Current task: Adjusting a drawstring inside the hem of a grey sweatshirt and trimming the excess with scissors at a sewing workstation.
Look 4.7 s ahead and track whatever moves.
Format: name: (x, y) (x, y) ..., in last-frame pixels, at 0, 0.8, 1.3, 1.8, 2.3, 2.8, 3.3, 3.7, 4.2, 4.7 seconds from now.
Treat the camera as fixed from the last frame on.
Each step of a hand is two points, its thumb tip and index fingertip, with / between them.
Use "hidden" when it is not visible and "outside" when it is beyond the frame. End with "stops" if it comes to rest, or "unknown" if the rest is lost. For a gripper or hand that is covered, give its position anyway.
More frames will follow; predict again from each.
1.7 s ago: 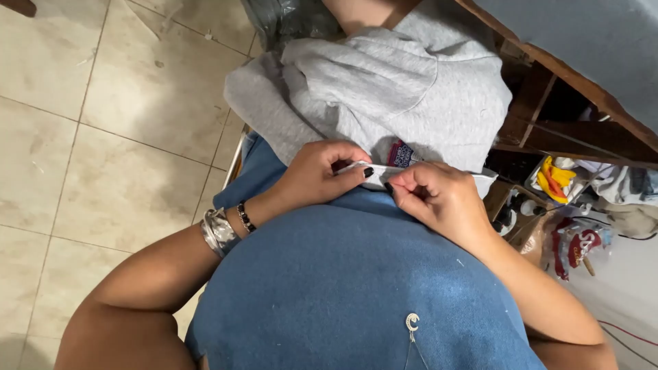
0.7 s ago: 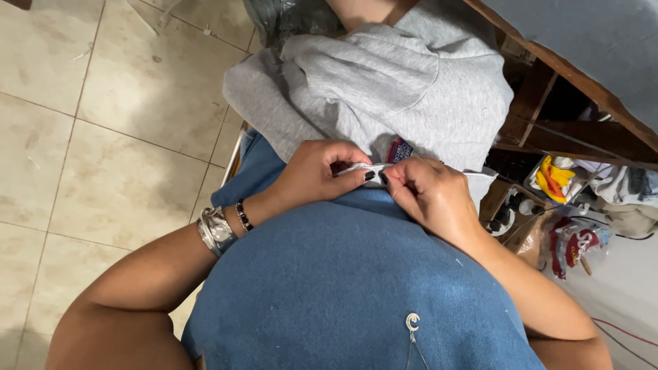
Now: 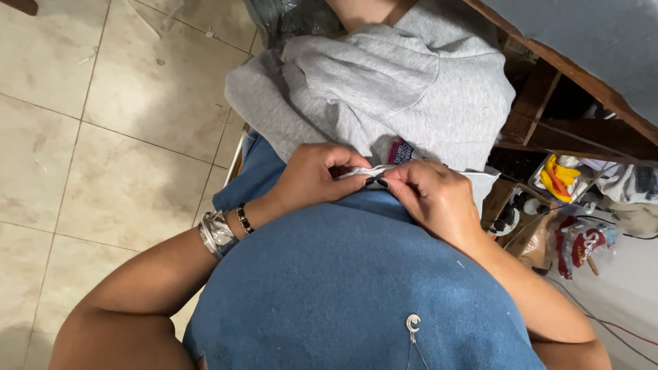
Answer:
grey sweatshirt: (387, 101) (390, 100) (390, 101) (392, 103) (409, 102) (417, 100) (420, 93) (420, 101) stops
left hand: (369, 180)/(370, 164) (369, 179)/(368, 161) (368, 174)/(377, 175) (371, 175)/(378, 177) (373, 185)/(389, 178) (400, 186)/(400, 183) (409, 182)/(411, 171) (412, 167)/(417, 161) (409, 166)/(400, 173) (415, 183)/(414, 172)
right hand: (381, 178)/(389, 181) (388, 173)/(393, 175) (390, 179)/(391, 177) (384, 181)/(387, 179) (421, 189)/(426, 177) (423, 189)/(429, 185) (417, 181)/(419, 172) (459, 191)/(464, 164) (459, 185)/(448, 175) (443, 189)/(446, 167)

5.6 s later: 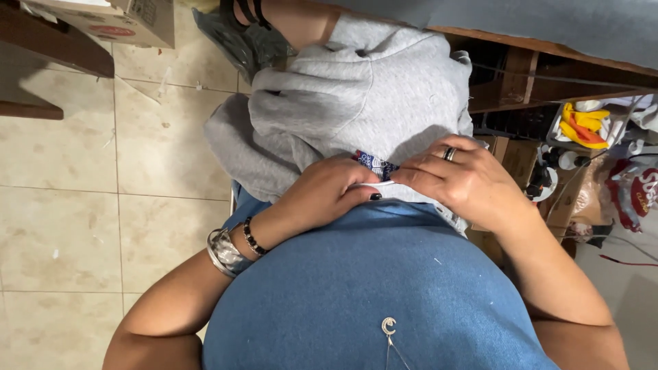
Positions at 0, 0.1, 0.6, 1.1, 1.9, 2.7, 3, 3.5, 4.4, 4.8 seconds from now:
grey sweatshirt: (355, 110) (354, 110) (354, 111) (353, 110) (338, 113) (322, 121) stops
left hand: (376, 194)/(377, 187) (376, 193)/(378, 186) (378, 193)/(378, 188) (376, 191)/(375, 192) (351, 204)/(353, 188) (316, 203)/(320, 186) (309, 194)/(316, 189) (298, 181)/(303, 180) (235, 169)/(249, 157) (313, 217)/(326, 200)
right hand: (406, 177)/(403, 178) (403, 177)/(404, 178) (396, 178)/(408, 182) (466, 139)/(467, 161) (379, 205)/(367, 181) (340, 199)/(331, 188) (335, 200)/(329, 188) (338, 200)/(334, 191) (335, 204)/(331, 198) (340, 213)/(340, 209)

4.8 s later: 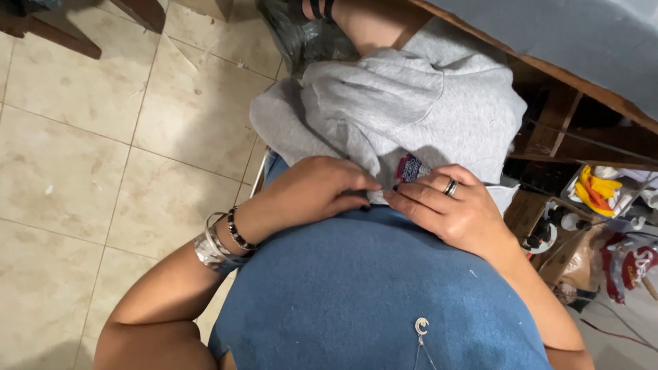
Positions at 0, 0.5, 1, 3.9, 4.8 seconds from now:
left hand: (367, 203)/(381, 191) (382, 186)/(374, 194) (306, 119)/(311, 115) (367, 137)/(377, 139) (329, 104)/(333, 102)
right hand: (397, 204)/(396, 201) (397, 207)/(398, 207) (399, 204)/(399, 205) (547, 272)/(526, 219) (544, 277)/(510, 229)

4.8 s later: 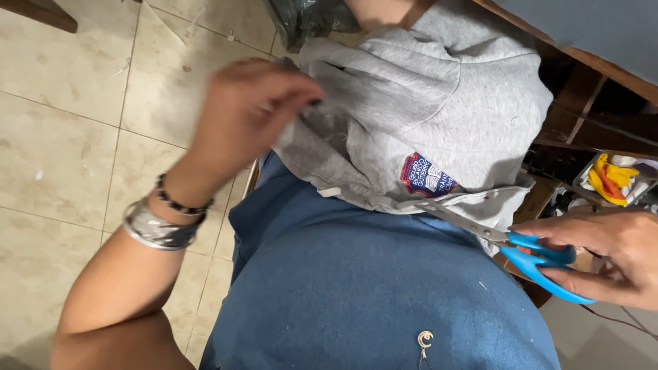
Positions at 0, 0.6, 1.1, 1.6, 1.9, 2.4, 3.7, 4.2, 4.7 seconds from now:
grey sweatshirt: (416, 117) (416, 117) (393, 109) (400, 107) (397, 95) (404, 97) (411, 96) (413, 94) (401, 110)
blue-handled scissors: (504, 241) (554, 235) (490, 232) (472, 230) (453, 204) (451, 188) (445, 185) (437, 185) (506, 200)
left hand: (318, 97)/(322, 97) (23, 31)/(30, 24) (322, 194)/(350, 182) (335, 173)/(339, 178) (333, 146)/(334, 152) (346, 130)/(341, 140) (352, 119)/(350, 127) (350, 123)/(349, 131) (181, 84)/(187, 89)
right hand: (549, 278)/(515, 226) (588, 271)/(579, 224) (537, 277)/(506, 218) (510, 267)/(487, 221) (489, 238)/(476, 191) (483, 223)/(472, 175) (484, 213)/(467, 173) (503, 185)/(455, 174) (530, 240)/(531, 191)

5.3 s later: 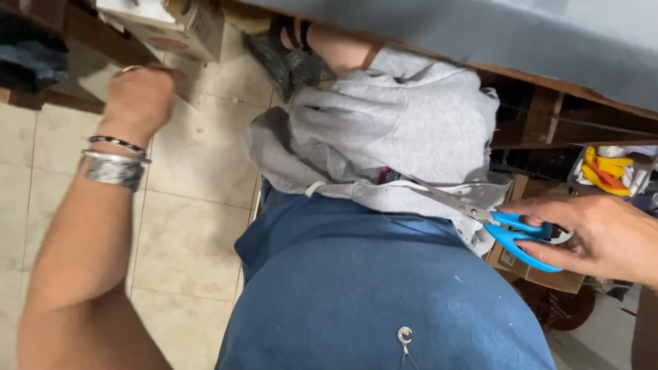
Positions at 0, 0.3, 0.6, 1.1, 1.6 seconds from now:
blue-handled scissors: (487, 219) (526, 204) (534, 203) (521, 188) (548, 188)
left hand: (158, 96)/(186, 83) (250, 73)/(251, 75) (439, 148)/(454, 142) (431, 121)/(449, 123) (225, 48)/(240, 49)
right hand: (525, 250)/(503, 211) (555, 243)/(544, 201) (562, 238)/(561, 197) (544, 217)/(556, 184) (562, 222)/(577, 191)

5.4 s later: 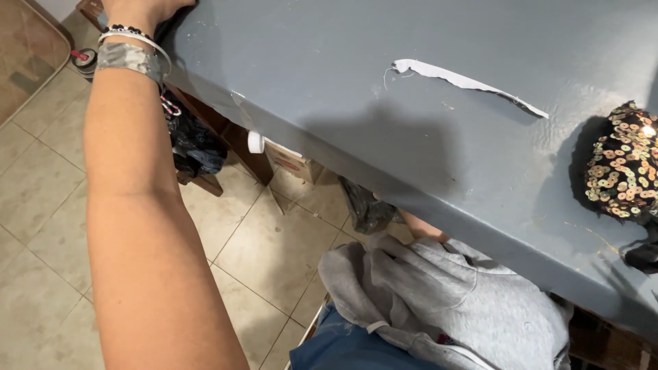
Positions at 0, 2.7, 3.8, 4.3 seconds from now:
left hand: (171, 0)/outside (385, 354)/(391, 335) outside outside

